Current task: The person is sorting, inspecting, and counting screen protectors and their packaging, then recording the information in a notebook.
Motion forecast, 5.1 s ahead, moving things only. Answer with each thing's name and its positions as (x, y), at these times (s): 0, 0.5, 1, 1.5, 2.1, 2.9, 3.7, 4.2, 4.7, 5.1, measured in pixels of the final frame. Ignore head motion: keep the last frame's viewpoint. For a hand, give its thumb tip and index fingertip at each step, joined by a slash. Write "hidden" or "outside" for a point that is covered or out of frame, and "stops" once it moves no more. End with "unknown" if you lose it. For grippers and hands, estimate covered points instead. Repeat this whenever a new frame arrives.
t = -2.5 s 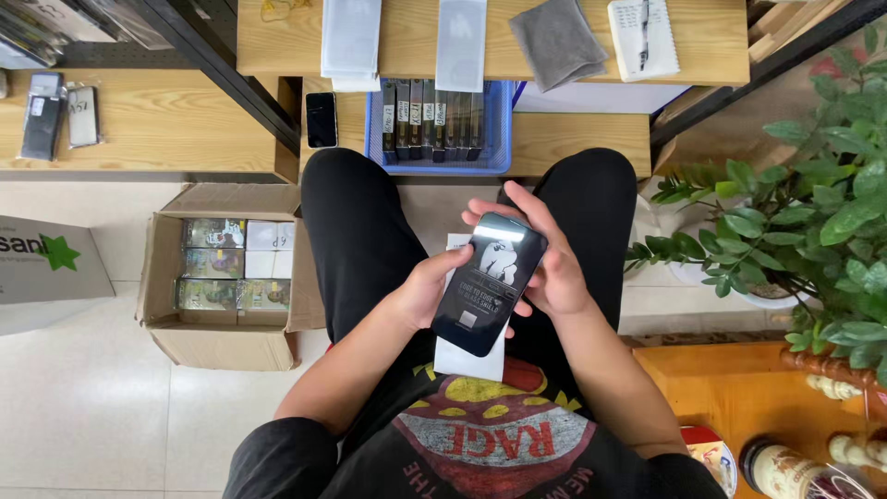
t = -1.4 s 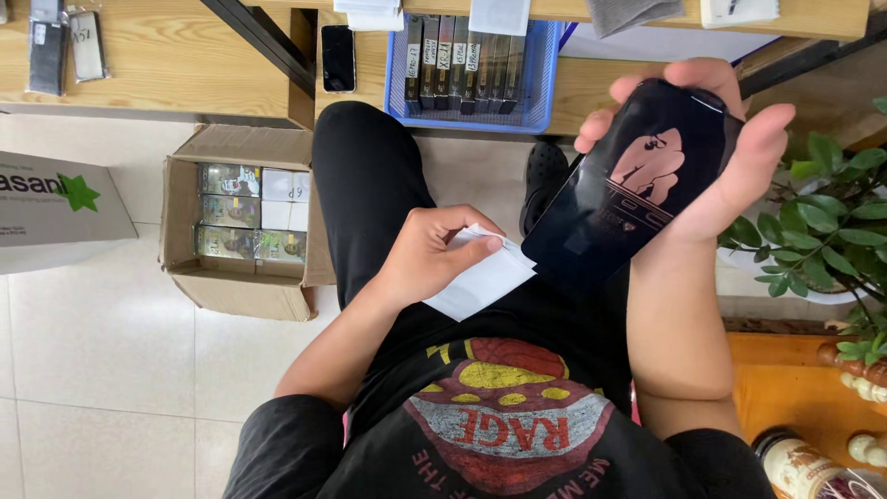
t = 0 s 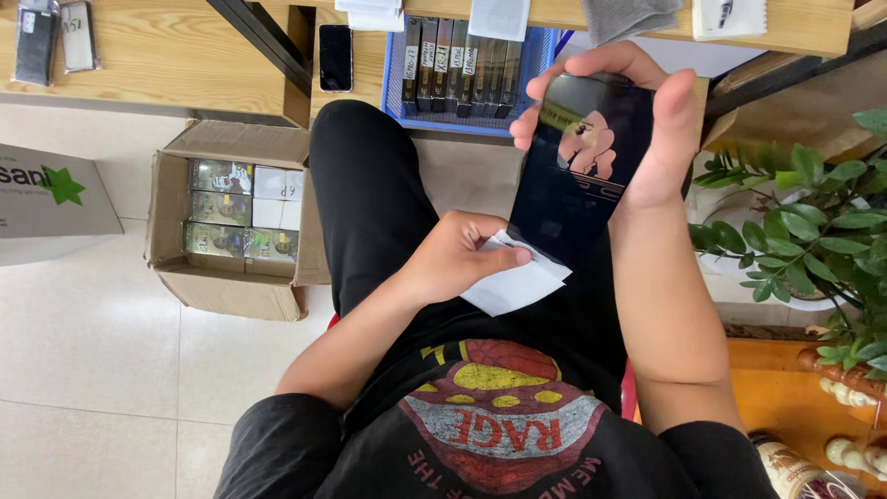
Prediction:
black screen protector with gorilla print: (582, 169) (544, 185) (528, 203) hidden hidden hidden hidden hidden hidden hidden
white protective sleeve: (516, 281) (512, 262) (500, 234) (489, 207) (479, 198) (494, 192) (508, 186) (519, 197) (508, 201) (493, 231)
left hand: (529, 256)/(520, 263) (519, 230)/(516, 236) (506, 211)/(507, 200) (485, 186)/(480, 154) (469, 179)/(448, 138) (473, 179)/(439, 198) (485, 204)/(457, 154) (487, 188)/(456, 200) (471, 178)/(445, 205) (465, 210)/(448, 206)
right hand: (680, 81)/(573, 76) (612, 167)/(527, 134) (587, 199)/(532, 137) (491, 222)/(494, 207) (494, 212)/(502, 207) (533, 187)/(561, 213) (556, 169)/(558, 154) (534, 176)/(579, 185) (536, 180)/(569, 201) (589, 284)/(529, 253)

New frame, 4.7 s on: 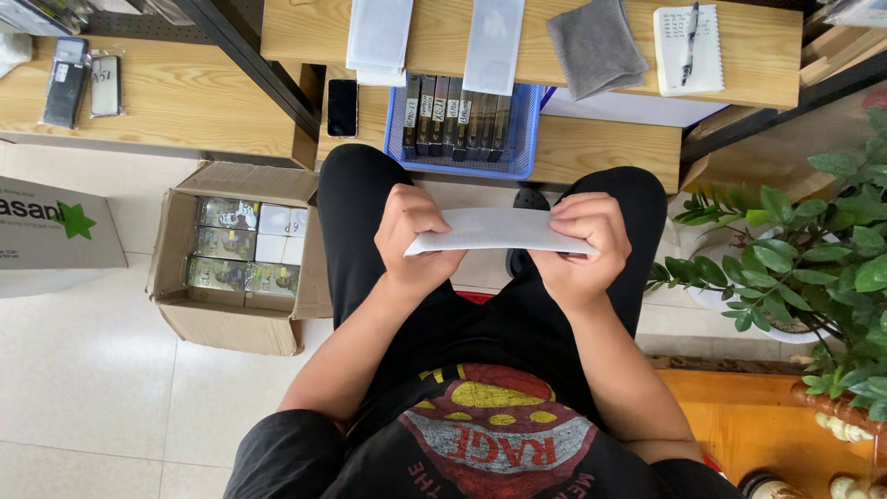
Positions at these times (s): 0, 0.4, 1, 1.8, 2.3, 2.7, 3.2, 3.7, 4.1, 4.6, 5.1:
white protective sleeve: (499, 230) (486, 256) (503, 183) (397, 27) (379, 27) stops
white protective sleeve: (493, 44) (493, 44) (493, 44) (493, 44) (493, 44) outside (472, 42) (444, 28) (442, 48) (452, 55) (515, 122)
black screen protector with gorilla print: hidden hidden hidden hidden hidden hidden hidden hidden (458, 71) (464, 64) (535, 125)
left hand: (467, 212)/(443, 235) (461, 239)/(446, 235) (328, 409)/(436, 407) (312, 170)/(368, 209) (313, 177)/(357, 194) (413, 144)/(417, 155) (422, 112)/(430, 102) (429, 74)/(491, 95) (422, 94)/(483, 109) (429, 92)/(487, 113) (477, 152)/(533, 164)
right hand: (523, 214)/(553, 232) (572, 303)/(519, 278) (512, 201)/(515, 184) (410, 41)/(416, 36) (434, 31)/(447, 34) (512, 80)/(532, 88) (498, 164)/(499, 163) (465, 192)/(462, 196) (459, 199)/(458, 204) (462, 197)/(460, 205) (591, 135)/(527, 88)

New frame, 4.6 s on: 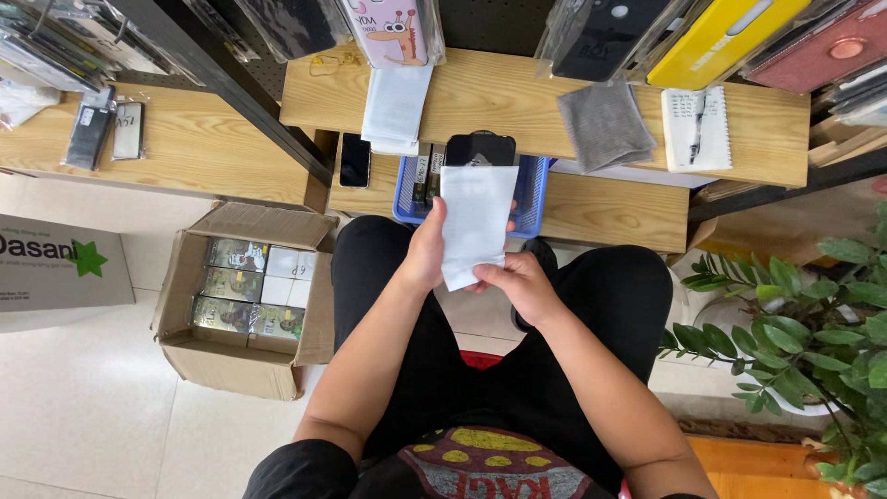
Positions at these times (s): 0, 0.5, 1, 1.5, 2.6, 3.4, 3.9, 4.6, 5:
white protective sleeve: (475, 226) (516, 285) (527, 321) (501, 343) (470, 312) (456, 299) (453, 304) (454, 308) (416, 231)
black screen protector with gorilla print: (480, 151) (548, 215) (627, 214) (528, 269) (502, 265) (485, 251) (480, 248) (488, 254) (448, 222)
left hand: (445, 188)/(501, 200) (490, 237)/(545, 249) (524, 307)/(568, 295) (501, 239)/(560, 266) (480, 227)/(536, 247) (457, 218)/(518, 225) (450, 218)/(510, 220) (468, 224)/(504, 231) (418, 196)/(469, 190)
right hand: (473, 270)/(471, 277) (604, 233)/(540, 178) (703, 196)/(668, 150) (600, 214)/(562, 183) (565, 206)/(554, 189) (557, 215)/(557, 222) (562, 212)/(558, 201) (507, 265)/(509, 204) (461, 332)/(443, 284)

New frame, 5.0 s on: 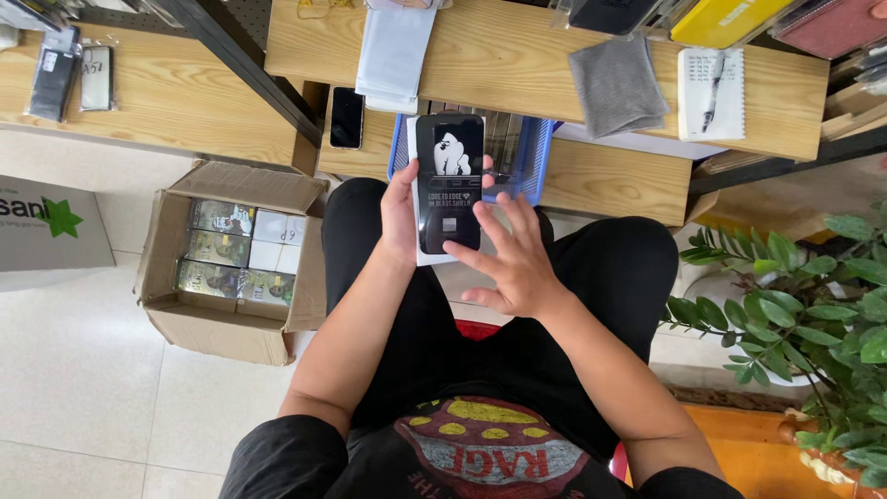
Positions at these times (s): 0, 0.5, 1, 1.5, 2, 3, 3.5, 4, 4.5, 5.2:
white protective sleeve: (414, 194) (450, 231) (460, 281) (458, 264) (449, 240) (420, 253) (438, 261) (432, 148) (439, 268) (455, 283)
black screen protector with gorilla print: (449, 184) (486, 220) (487, 226) (493, 219) (481, 216) (441, 183) (475, 207) (464, 195) (476, 206) (492, 228)
left hand: (417, 154)/(473, 150) (465, 178)/(505, 195) (485, 181)/(507, 193) (475, 179)/(518, 188) (461, 179)/(503, 198) (401, 146)/(467, 147) (448, 169)/(501, 181) (427, 159)/(494, 176) (451, 170)/(508, 179) (474, 184)/(521, 213)
right hand: (460, 301)/(442, 250) (504, 255)/(487, 191) (471, 237)/(477, 175) (523, 211)/(541, 151) (485, 246)/(482, 182) (474, 268)/(470, 211) (492, 247)/(477, 187) (443, 314)/(421, 264) (456, 287)/(435, 243) (520, 216)/(534, 147)

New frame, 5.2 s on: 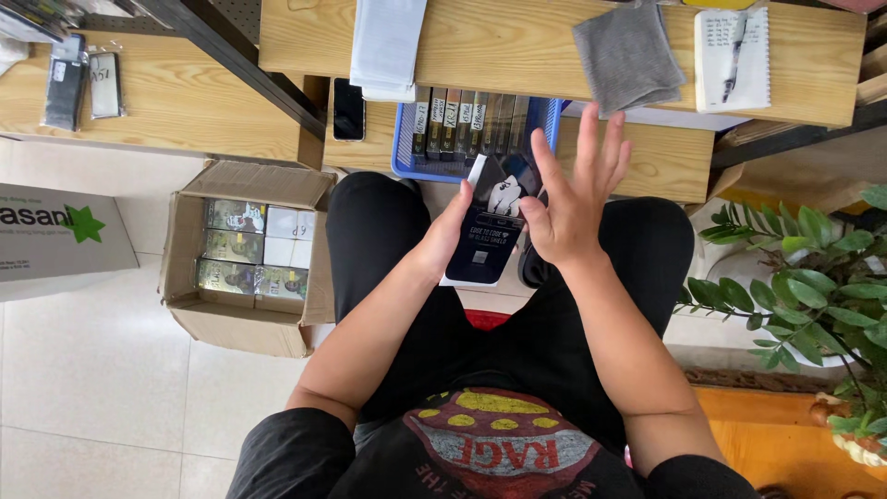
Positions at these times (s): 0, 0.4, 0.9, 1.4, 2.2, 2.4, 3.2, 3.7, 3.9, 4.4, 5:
white protective sleeve: (456, 277) (477, 173) (489, 176) (487, 183) (464, 175) (465, 175) (467, 174) (469, 173) (468, 174) (468, 172) (492, 184)
black screen protector with gorilla print: (492, 219) (493, 218) (513, 184) (549, 200) (563, 207) (564, 209) (561, 208) (561, 205) (561, 206) (554, 212) (539, 194)
left hand: (471, 174)/(523, 202) (479, 182)/(520, 192) (496, 192)/(501, 157) (504, 195)/(494, 155) (478, 181)/(464, 152) (480, 181)/(472, 155) (482, 182)/(475, 158) (484, 183)/(478, 160) (483, 183)/(478, 162) (482, 182)/(478, 159) (500, 197)/(497, 146)
right hand: (519, 205)/(532, 131) (505, 214)/(514, 142) (515, 197)/(539, 138) (600, 164)/(579, 118) (618, 173)/(568, 134) (619, 174)/(568, 135) (614, 170)/(565, 133) (614, 165)/(567, 129) (614, 169)/(566, 132) (608, 178)/(557, 139) (574, 169)/(556, 122)

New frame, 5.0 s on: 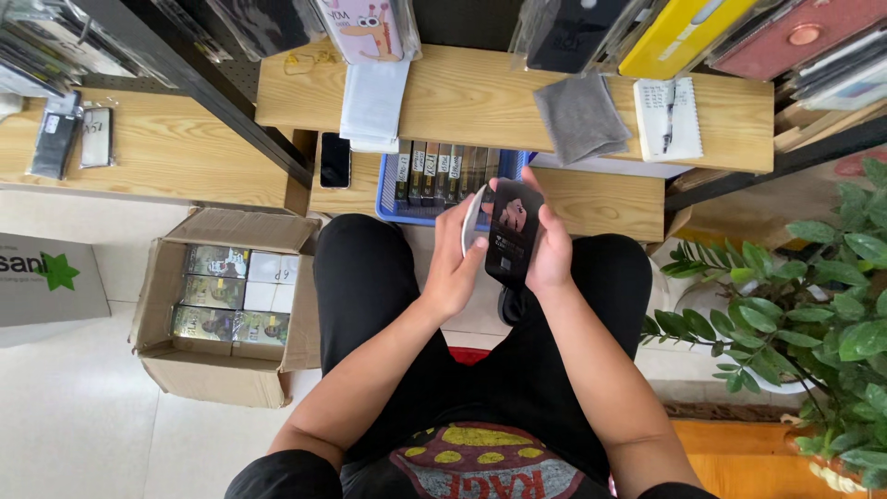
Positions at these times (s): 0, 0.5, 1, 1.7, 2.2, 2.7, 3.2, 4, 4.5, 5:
white protective sleeve: (471, 222) (487, 224) (446, 246) (417, 247) (439, 210) (459, 216) (439, 208) (388, 182) (394, 211) (437, 210)
black screen protector with gorilla print: (513, 231) (501, 204) (472, 238) (447, 227) (457, 239) (473, 251) (465, 244) (425, 217) (428, 221) (462, 247)
left hand: (479, 232)/(474, 189) (493, 243)/(493, 201) (455, 206)/(498, 215) (417, 193)/(472, 199) (426, 196)/(469, 210) (458, 221)/(486, 221) (452, 208)/(487, 208) (381, 186)/(446, 178) (392, 192)/(454, 192) (437, 196)/(492, 231)
right hand: (542, 208)/(524, 169) (505, 209)/(515, 179) (512, 221)/(517, 182) (450, 296)/(430, 250) (442, 295)/(428, 246) (475, 252)/(479, 191) (490, 239)/(500, 182) (425, 328)/(403, 285) (458, 298)/(442, 247) (504, 242)/(498, 185)

